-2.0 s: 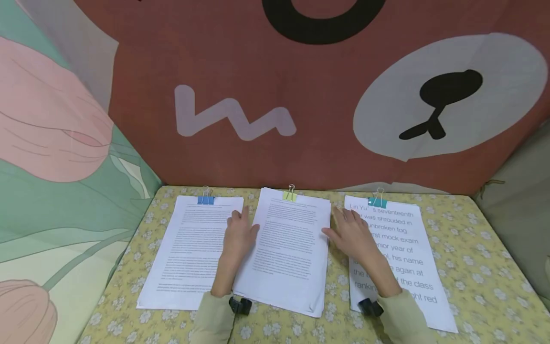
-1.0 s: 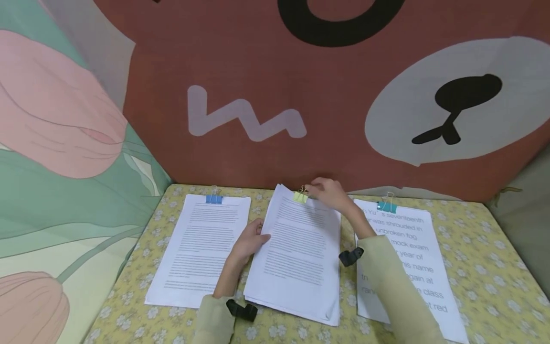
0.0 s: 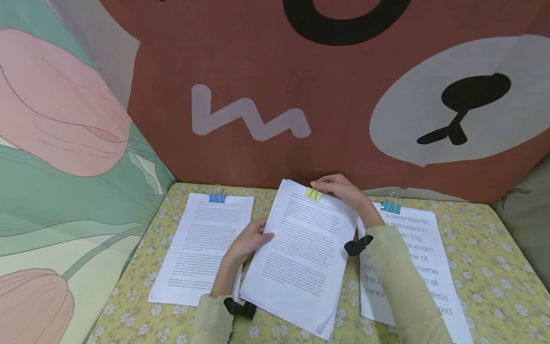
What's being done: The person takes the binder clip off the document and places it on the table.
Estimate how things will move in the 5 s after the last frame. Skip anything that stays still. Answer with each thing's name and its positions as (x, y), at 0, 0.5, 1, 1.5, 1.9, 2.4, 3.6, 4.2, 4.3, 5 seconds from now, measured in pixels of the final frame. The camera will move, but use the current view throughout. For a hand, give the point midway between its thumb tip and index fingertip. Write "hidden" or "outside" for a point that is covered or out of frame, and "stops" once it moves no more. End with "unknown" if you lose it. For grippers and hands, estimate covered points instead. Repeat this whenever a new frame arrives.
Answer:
yellow binder clip: (314, 194) (317, 186) (328, 185) (342, 201) (348, 223) (350, 235) (348, 240) stops
small-print paper stack with a corner mark: (302, 256) (302, 257) (296, 254) (291, 248) stops
left hand: (279, 228) (280, 230) (273, 229) (268, 226) (267, 228) (268, 228) (266, 227) (264, 230) (263, 229) (259, 223)
right hand: (315, 187) (319, 178) (332, 177) (346, 191) (351, 210) (352, 221) (349, 228) (347, 228) (347, 228) (368, 214)

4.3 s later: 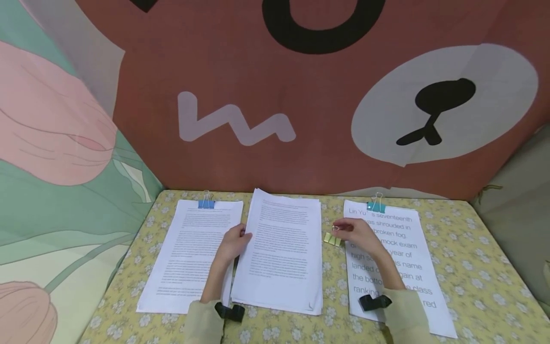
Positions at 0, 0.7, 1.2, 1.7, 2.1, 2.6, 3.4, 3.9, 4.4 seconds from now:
teal binder clip: (376, 206) (376, 206) (376, 206) (376, 206) (376, 206) (376, 206) (378, 207) (380, 204) (382, 194)
left hand: (253, 233) (248, 226) (277, 223) (336, 243) (352, 252) (356, 255) (359, 264) (360, 262) (357, 259)
right hand: (335, 228) (354, 213) (380, 208) (408, 219) (431, 230) (434, 235) (429, 241) (434, 240) (433, 232)

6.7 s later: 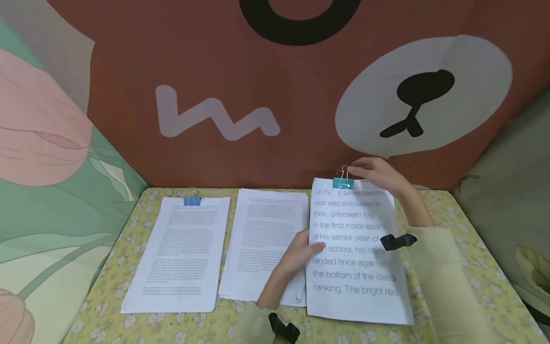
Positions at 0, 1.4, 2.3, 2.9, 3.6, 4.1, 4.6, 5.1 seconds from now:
teal binder clip: (343, 183) (364, 180) (385, 191) (401, 202) (419, 226) (426, 241) (425, 246) (425, 248)
large-print paper stack: (356, 247) (361, 254) (365, 257) (371, 258) (381, 262) (385, 263) (380, 259) (377, 259)
left hand: (330, 234) (340, 246) (343, 247) (348, 248) (358, 250) (360, 251) (355, 244) (339, 246)
right hand: (353, 167) (368, 166) (392, 178) (407, 189) (428, 213) (435, 227) (434, 233) (433, 233)

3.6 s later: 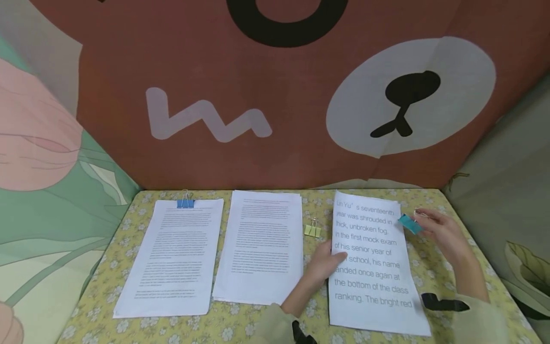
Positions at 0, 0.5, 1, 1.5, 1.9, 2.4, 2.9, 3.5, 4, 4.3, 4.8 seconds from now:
teal binder clip: (410, 224) (416, 239) (416, 244) stops
left hand: (351, 249) (353, 249) (348, 243) (332, 245) (315, 232) (240, 221) (174, 230) (145, 240) (144, 244) (137, 247) (143, 248)
right hand: (419, 211) (426, 225) (425, 230) (424, 231) (433, 225) (410, 197) (324, 185) (240, 221) (216, 240) (217, 238) (212, 249)

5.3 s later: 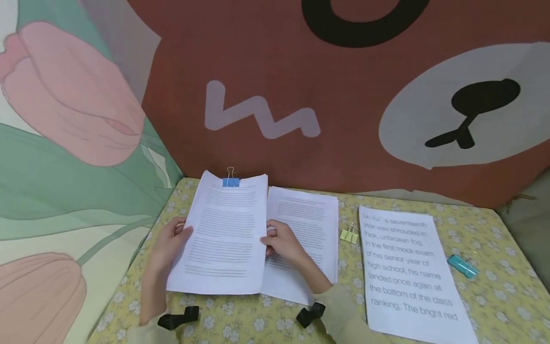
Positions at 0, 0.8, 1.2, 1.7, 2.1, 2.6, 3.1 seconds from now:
blue binder clip: (230, 182) (295, 176) (313, 186) (321, 192) (321, 192) (323, 193) (327, 176)
small-print paper stack: (223, 232) (298, 236) (312, 248) (315, 254) (313, 255) stops
left hand: (194, 225) (269, 228) (284, 237) (288, 241) stops
right hand: (261, 236) (335, 237) (363, 206) (336, 175) (326, 180) (328, 186) (330, 168)

